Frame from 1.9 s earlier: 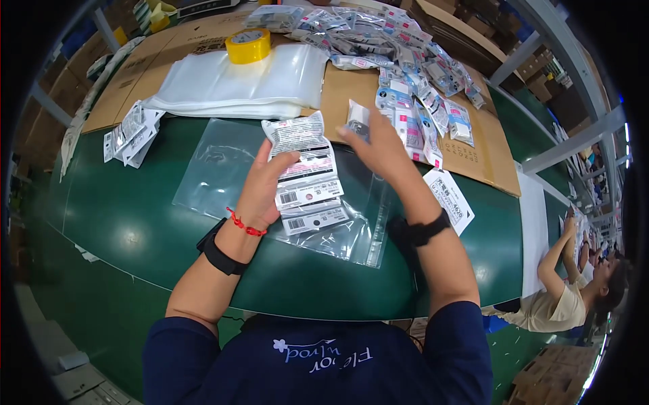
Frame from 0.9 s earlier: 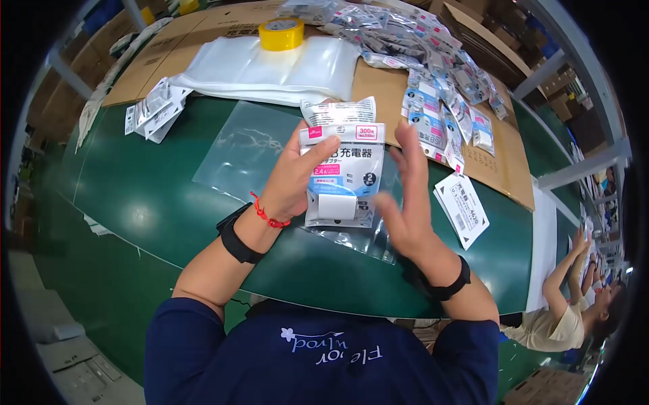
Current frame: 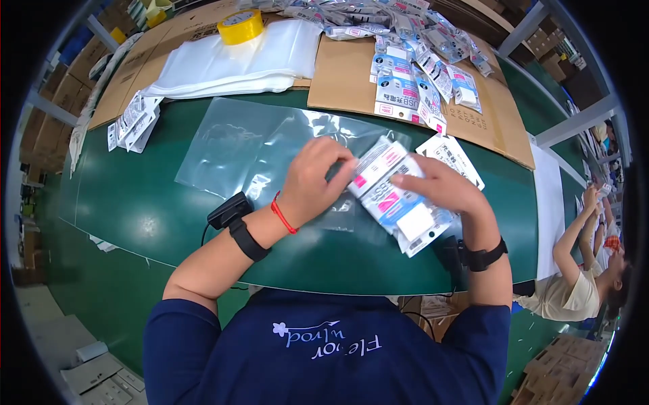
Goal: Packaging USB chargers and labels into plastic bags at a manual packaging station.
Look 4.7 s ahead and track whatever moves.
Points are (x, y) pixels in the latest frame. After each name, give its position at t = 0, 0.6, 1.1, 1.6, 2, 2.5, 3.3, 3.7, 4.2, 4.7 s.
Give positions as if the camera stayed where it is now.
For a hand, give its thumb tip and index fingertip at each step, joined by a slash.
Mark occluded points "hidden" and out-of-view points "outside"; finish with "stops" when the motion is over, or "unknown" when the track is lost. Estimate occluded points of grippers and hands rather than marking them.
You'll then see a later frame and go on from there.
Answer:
clear plastic bag: (284, 160) (278, 161) (294, 160) (304, 184) (292, 184) (287, 170) (323, 192) stops
stack of USB charger packets: (403, 197) (334, 179) (315, 166) (278, 165) (264, 161) (251, 150) stops
stack of USB charger packets: (430, 104) (430, 104) (430, 104) (430, 104) (430, 104) (430, 104) (427, 93) (328, 117) (302, 140) (314, 145)
USB charger packet: (398, 96) (398, 96) (398, 96) (398, 96) (398, 96) (398, 96) (398, 96) (398, 96) (373, 88) (376, 81)
left hand: (350, 161)/(344, 158) (390, 262)/(397, 252) (393, 276)/(396, 268) (395, 301)/(411, 288) (399, 265)/(424, 235) (392, 269)/(417, 238) (320, 174)/(317, 131) (334, 144)/(326, 109) (297, 132)/(308, 125) (299, 129)/(311, 118)
right hand: (396, 179)/(393, 169) (344, 172)/(336, 166) (334, 142)/(330, 139) (299, 159)/(320, 134) (298, 166)/(309, 154) (285, 155)/(284, 154) (424, 140)/(427, 111) (352, 164)/(348, 104) (373, 112)/(362, 86) (416, 97)/(391, 74)

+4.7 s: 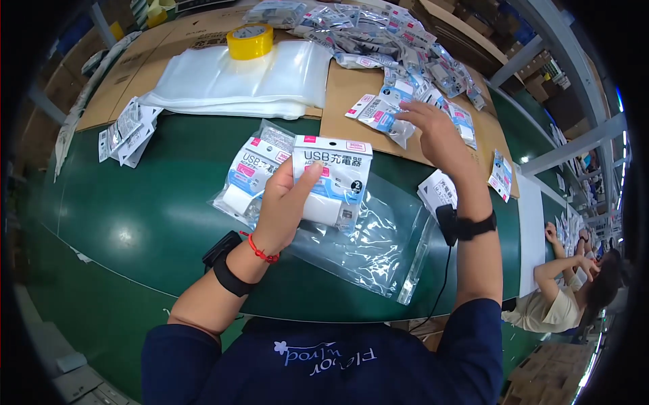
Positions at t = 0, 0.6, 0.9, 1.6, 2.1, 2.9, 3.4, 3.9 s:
clear plastic bag: (340, 228) (340, 228) (340, 228) (340, 228) (340, 228) (358, 222) (367, 227) (336, 229)
stack of USB charger packets: (331, 182) (355, 202) (356, 206) (389, 204) (401, 203) (489, 208) (422, 255) (354, 225)
USB charger packet: (383, 116) (381, 122) (388, 131) (394, 168) hidden hidden hidden hidden
left hand: (318, 167)/(328, 155) (341, 195)/(347, 178) (336, 201)/(337, 166) (362, 198)/(354, 172) (390, 203)/(385, 189) (403, 239)/(396, 235) (399, 250)/(401, 246) (414, 283)/(420, 276)
right hand: (420, 135)/(399, 111) (379, 151)/(384, 112) (385, 154)/(388, 125) (408, 188)/(406, 155) (424, 178)/(408, 165) (501, 201)/(496, 189) (412, 241)/(403, 217) (361, 208)/(343, 196)

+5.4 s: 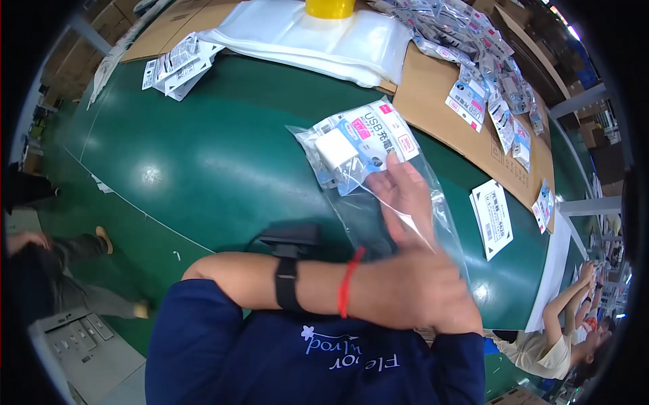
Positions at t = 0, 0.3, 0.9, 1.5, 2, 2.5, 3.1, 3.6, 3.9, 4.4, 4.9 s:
clear plastic bag: (385, 197) (394, 203) (399, 198) (388, 192) (394, 189) (396, 196) stops
stack of USB charger packets: (363, 145) (367, 140) (366, 141) (342, 123) (318, 120) stops
stack of USB charger packets: hidden hidden hidden hidden (483, 89) (483, 89) (497, 98) (414, 155) (416, 157) (413, 151) (411, 148)
USB charger packet: (467, 101) (467, 101) (467, 101) (467, 101) (467, 101) (462, 117) (474, 122) (470, 105) (476, 113) (472, 118) (478, 134)
left hand: (444, 312)/(451, 300) (329, 99)/(328, 110) (351, 119)/(342, 111) (357, 151)/(367, 113) (412, 262)/(432, 232) (422, 211)/(441, 182) (423, 177)/(423, 132) (407, 155)/(419, 159) (405, 152)/(417, 157) (408, 148)/(420, 149) (406, 145)/(420, 149)
right hand: (395, 149)/(382, 148) (392, 150)/(376, 146) (388, 142)/(373, 139) (430, 221)/(415, 208) (458, 128)/(463, 115) (454, 139)/(452, 128) (508, 111)/(500, 101) (471, 130)/(469, 111) (489, 135)/(485, 114) (465, 149)/(465, 113) (466, 155)/(472, 120)

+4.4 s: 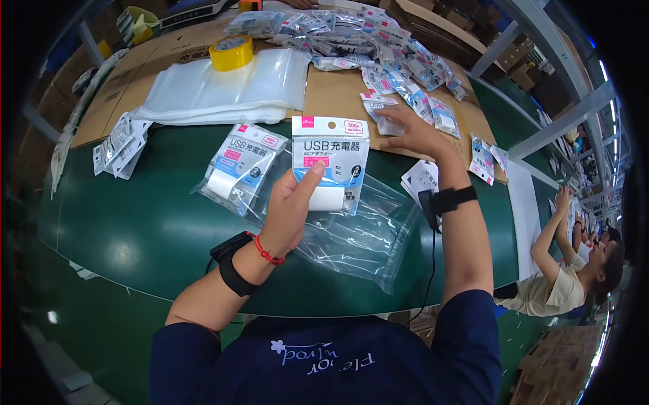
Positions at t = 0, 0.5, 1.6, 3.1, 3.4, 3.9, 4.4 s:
stack of USB charger packets: (330, 165) (327, 164) (342, 190) (325, 191) (312, 188) (444, 163) (436, 257)
USB charger packet: (383, 113) (390, 126) hidden hidden hidden hidden hidden
left hand: (318, 165)/(333, 162) (316, 162)/(333, 162) (273, 166)/(316, 151) (279, 151)/(306, 129) (305, 163)/(298, 131) (361, 207)/(351, 175) (364, 245)/(361, 240)
right hand: (388, 144)/(378, 111) (387, 149)/(384, 116) (357, 205)/(343, 180) (358, 232)/(344, 202) (334, 241)/(319, 208) (462, 159)/(448, 145) (438, 242)/(427, 229)

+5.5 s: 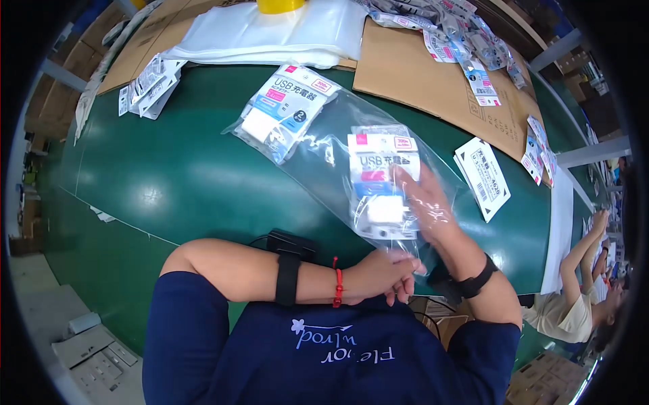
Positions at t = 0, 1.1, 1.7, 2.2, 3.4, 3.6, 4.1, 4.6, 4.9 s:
clear plastic bag: (340, 162) (380, 188) stops
stack of USB charger packets: (383, 182) (334, 151) stops
stack of USB charger packets: (481, 83) (481, 83) (473, 76) (380, 114) (329, 129) (338, 128) (364, 157) (424, 198) (439, 206)
USB charger packet: hidden hidden hidden hidden (445, 97) (436, 102) (454, 107) (461, 166) hidden
left hand: (421, 261)/(424, 273) (374, 271)/(384, 282) (378, 219)/(394, 217) (364, 125)/(385, 123) (309, 123)/(327, 109) (314, 120)/(333, 107) (340, 143)/(352, 118) (394, 193)/(394, 181) (429, 224)/(427, 199)
right hand: (390, 169)/(381, 159) (463, 203)/(441, 189) (451, 73)/(473, 66) (422, 138)/(405, 112) (483, 120)/(461, 97) (468, 117)/(449, 95) (450, 132)/(457, 100) (469, 201)/(464, 152) (472, 198)/(475, 161)

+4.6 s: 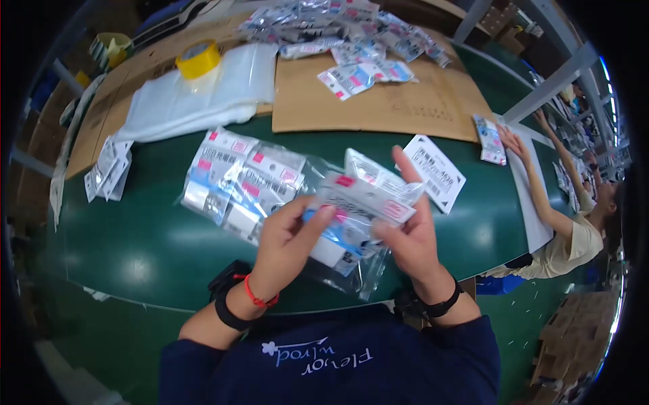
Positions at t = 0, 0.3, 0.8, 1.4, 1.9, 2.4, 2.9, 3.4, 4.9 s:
stack of USB charger packets: (360, 213) (382, 219) (391, 227) (400, 261) (385, 238) (320, 225) (336, 236) (326, 229) hidden
left hand: (328, 217)/(329, 206) (366, 236)/(361, 214) (379, 227)/(369, 205) (347, 247)/(344, 241) (354, 252)/(354, 248) (361, 280)/(370, 266) (336, 244)/(332, 205) (340, 273)/(326, 237) (305, 242)/(285, 196)
right hand: (393, 204)/(384, 157) (402, 199)/(401, 160) (418, 210)/(421, 182) (401, 238)/(390, 223) (385, 220)/(374, 204) (327, 206)/(318, 188) (344, 212)/(340, 202) (342, 209)/(334, 200) (393, 240)/(377, 230)

